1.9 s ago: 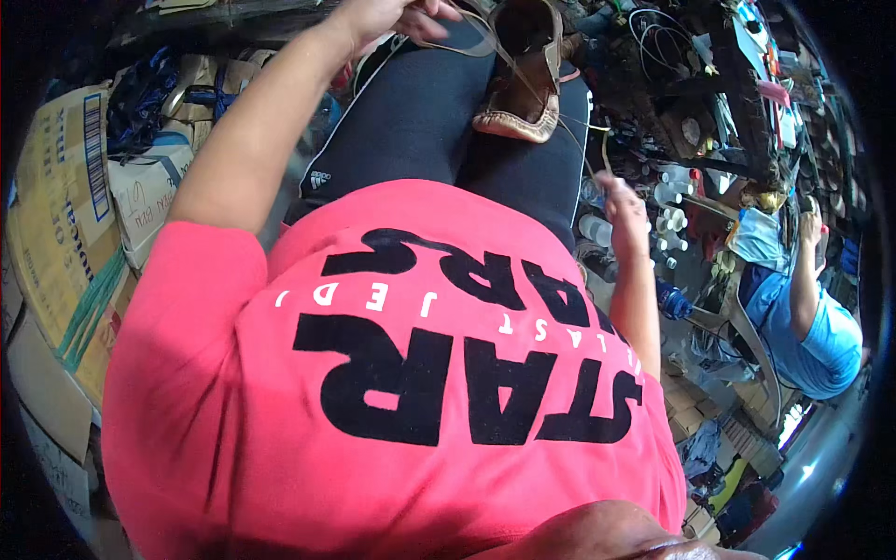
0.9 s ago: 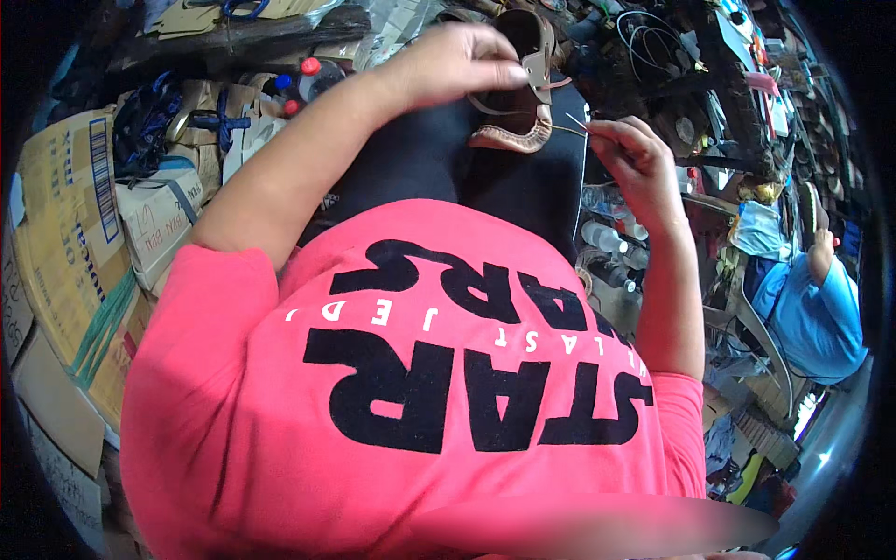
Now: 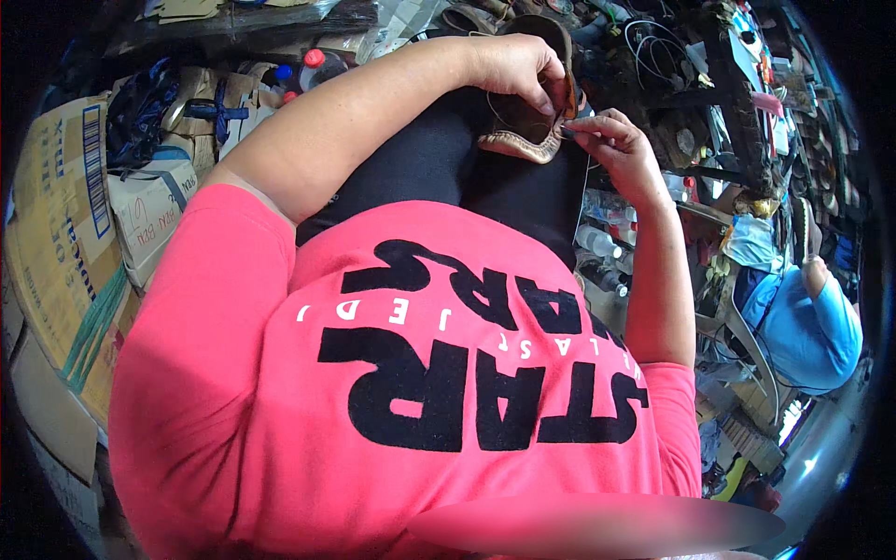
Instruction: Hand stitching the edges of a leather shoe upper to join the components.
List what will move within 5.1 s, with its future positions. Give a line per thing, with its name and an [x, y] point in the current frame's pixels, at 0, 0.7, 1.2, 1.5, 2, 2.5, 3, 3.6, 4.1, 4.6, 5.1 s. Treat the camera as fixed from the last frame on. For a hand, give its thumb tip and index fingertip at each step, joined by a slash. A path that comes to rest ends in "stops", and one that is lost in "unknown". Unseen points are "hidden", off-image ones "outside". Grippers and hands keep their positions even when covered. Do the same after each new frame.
tan stitching thread: [496, 112] [476, 65] [531, 109] [526, 97] [524, 97] [543, 105] [418, 52] [440, 44] [458, 42] stops
left hand: [547, 117]/[556, 110] [260, 7]/outside [495, 104]/[505, 100] [506, 106]/[523, 105] [503, 109]/[521, 109] [523, 112]/[529, 108] [521, 120]/[526, 106] [509, 122]/[512, 116] [515, 125]/[525, 123] stops
right hand: [578, 141]/[569, 126] [570, 147]/[561, 127] [569, 155]/[559, 132] [576, 138]/[559, 122] [575, 142]/[556, 121] [571, 136]/[554, 116] [561, 134]/[552, 115] [569, 138]/[573, 138] [568, 165]/[572, 157] [601, 178]/[603, 171] [570, 165]/[577, 158]

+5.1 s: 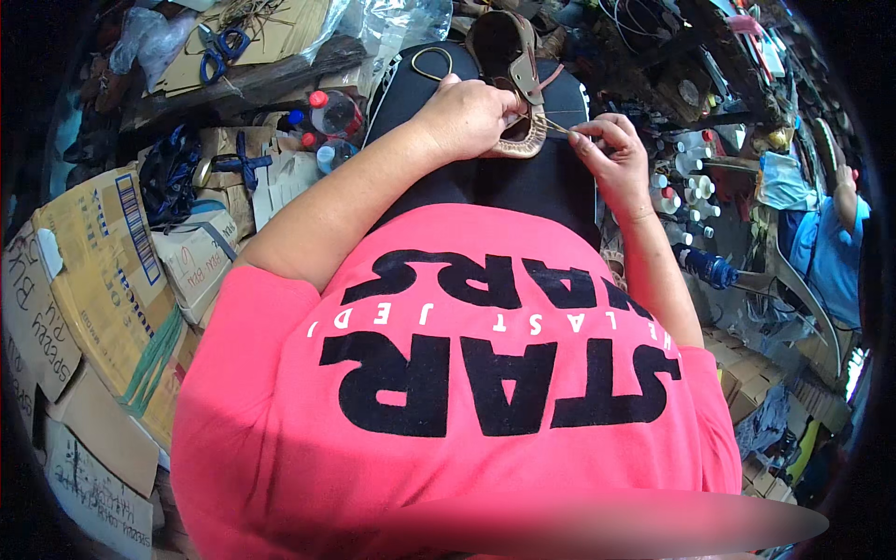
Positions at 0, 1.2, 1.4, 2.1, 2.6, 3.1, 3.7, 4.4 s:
tan stitching thread: [434, 53] [474, 111] [559, 89] [557, 114] [510, 110] [496, 116] [508, 111] [495, 81]
metal sewing needle: [564, 112] hidden hidden [565, 106] [547, 109] hidden hidden [609, 162]
left hand: [506, 117]/[515, 112] [399, 123]/[407, 114] [509, 108]/[504, 111] [481, 90]/[483, 50] [532, 105]/[536, 93] [521, 118]/[541, 115] [484, 130]/[487, 93] [411, 4]/[407, 30]
right hand: [572, 141]/[577, 133] [629, 123]/[628, 120] [646, 45]/[618, 45] [586, 111]/[578, 100] [562, 115]/[554, 109] [573, 122]/[552, 117] [606, 122]/[601, 132] [623, 174]/[614, 179]

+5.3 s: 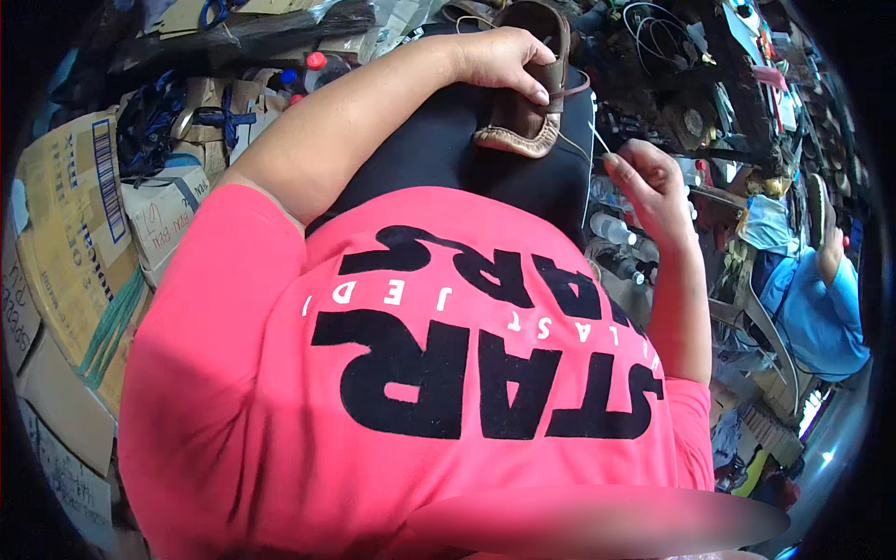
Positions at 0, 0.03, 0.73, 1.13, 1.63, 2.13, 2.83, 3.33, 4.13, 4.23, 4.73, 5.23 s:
tan stitching thread: [574, 144] [576, 145] [576, 147] [577, 150] [511, 71] [524, 76] [529, 64] [423, 55] [426, 59] [427, 59] [432, 56] [566, 128]
metal sewing needle: [601, 141] [601, 141] [566, 121] [568, 122] hidden hidden hidden hidden hidden hidden hidden hidden
left hand: [543, 105]/[549, 92] [544, 105]/[548, 92] [543, 104]/[558, 99] [547, 109]/[563, 106] [491, 28]/[518, 25] [504, 97]/[512, 96] [509, 95]/[525, 93] [518, 106]/[530, 102] [510, 104]/[529, 102] [526, 111]/[537, 101] [530, 112]/[539, 103] [521, 101]/[526, 99]
right hand: [597, 163]/[602, 164] [604, 165]/[606, 165] [583, 143]/[576, 128] [582, 135]/[572, 122] [570, 130]/[568, 117] [572, 144]/[565, 121] [590, 134]/[570, 118] [574, 136]/[562, 118] [572, 134]/[562, 115] [569, 132]/[560, 114] [550, 123]/[555, 122] [584, 149]/[592, 144]

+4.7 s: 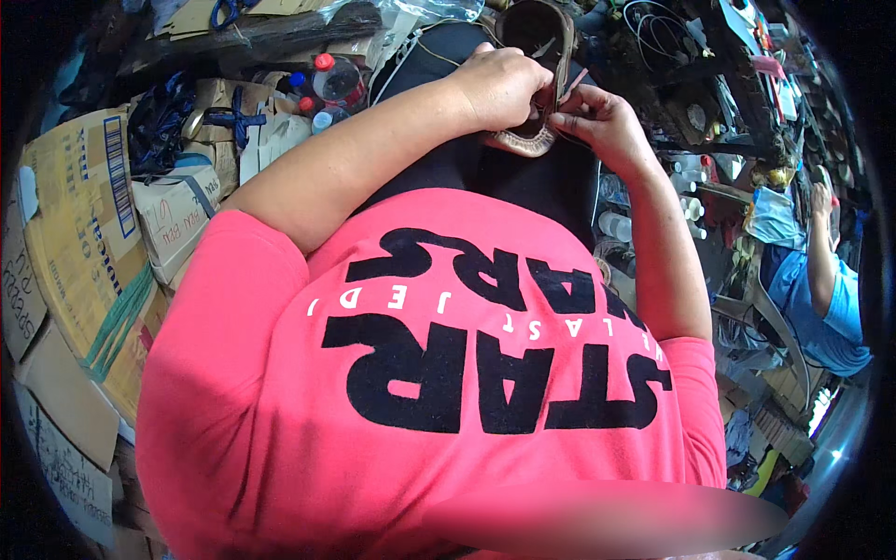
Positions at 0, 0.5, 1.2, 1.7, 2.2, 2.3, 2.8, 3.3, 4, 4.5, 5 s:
tan stitching thread: [434, 56] [568, 122] [446, 26] [521, 92] [472, 90] [471, 91] [503, 95] [503, 99] [492, 95] [530, 100] [536, 71]
metal sewing needle: hidden hidden hidden [491, 75] [263, 98] [268, 105] hidden hidden hidden hidden hidden
left hand: [532, 108]/[541, 99] [523, 97]/[528, 95] [507, 104]/[513, 104] [459, 74]/[459, 68] [269, 102]/[262, 98] [274, 107]/[264, 101] [535, 92]/[548, 59] [539, 101]/[553, 99] [529, 94]/[542, 82] [511, 108]/[521, 72] outside/[467, 5]
right hand: [552, 118]/[557, 116] [586, 141]/[594, 137] [567, 116]/[559, 104] [654, 86]/[643, 86] [704, 197]/[703, 190] [707, 206]/[706, 200] [579, 106]/[573, 98] [574, 117]/[569, 107] [567, 112]/[559, 111] [591, 122]/[591, 120] [605, 152]/[602, 162]

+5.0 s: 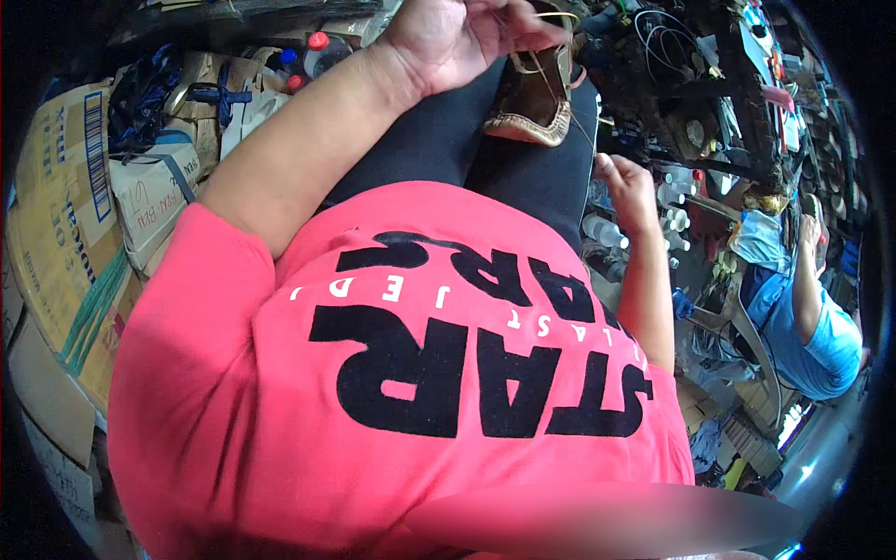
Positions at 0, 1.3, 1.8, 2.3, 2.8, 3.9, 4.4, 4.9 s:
brown leather shoe: [533, 76] [529, 80] [527, 83] [526, 88] [545, 93] [549, 96] [542, 92] [536, 83]
tan stitching thread: [540, 70] [569, 138] [565, 136] [567, 137] [524, 97] [525, 99] [518, 98] [513, 88]
left hand: outside [537, 114]/[539, 96] [534, 104]/[542, 94] [535, 118]/[554, 104] [567, 121]/[578, 120] [573, 126]/[579, 125] [560, 120]/[572, 120] [509, 64]/[522, 50]
right hand: [600, 158]/[596, 167] [577, 167]/[592, 178] [584, 140]/[574, 123] [588, 133]/[576, 119] [602, 146]/[593, 134] [603, 151]/[600, 140] [585, 146]/[581, 136] [590, 138]/[578, 119]

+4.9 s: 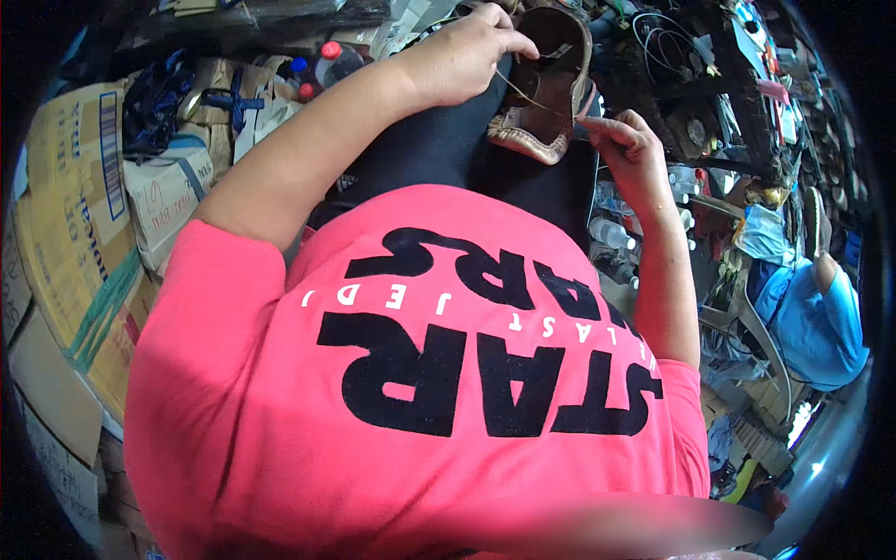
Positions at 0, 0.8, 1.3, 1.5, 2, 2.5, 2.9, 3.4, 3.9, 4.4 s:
tan stitching thread: [521, 92] [556, 107] [452, 40] [457, 36] [451, 42] [450, 41] [466, 15] [472, 23] [468, 18] [564, 112]
left hand: [517, 69]/[528, 55] [527, 101]/[538, 99] [530, 98]/[545, 100] [537, 106]/[549, 105] [522, 125]/[534, 116] [530, 118]/[541, 115] [541, 105]/[552, 105] [543, 115]/[550, 102] [547, 107]/[554, 97] [518, 107]/[521, 102]
right hand: [595, 139]/[584, 121] [602, 138]/[585, 121] [601, 126]/[588, 116] [601, 130]/[587, 118] [597, 140]/[582, 123] [593, 138]/[580, 121] [590, 139]/[577, 123] [584, 133]/[574, 112] [571, 117]/[570, 110] [588, 124]/[591, 123]

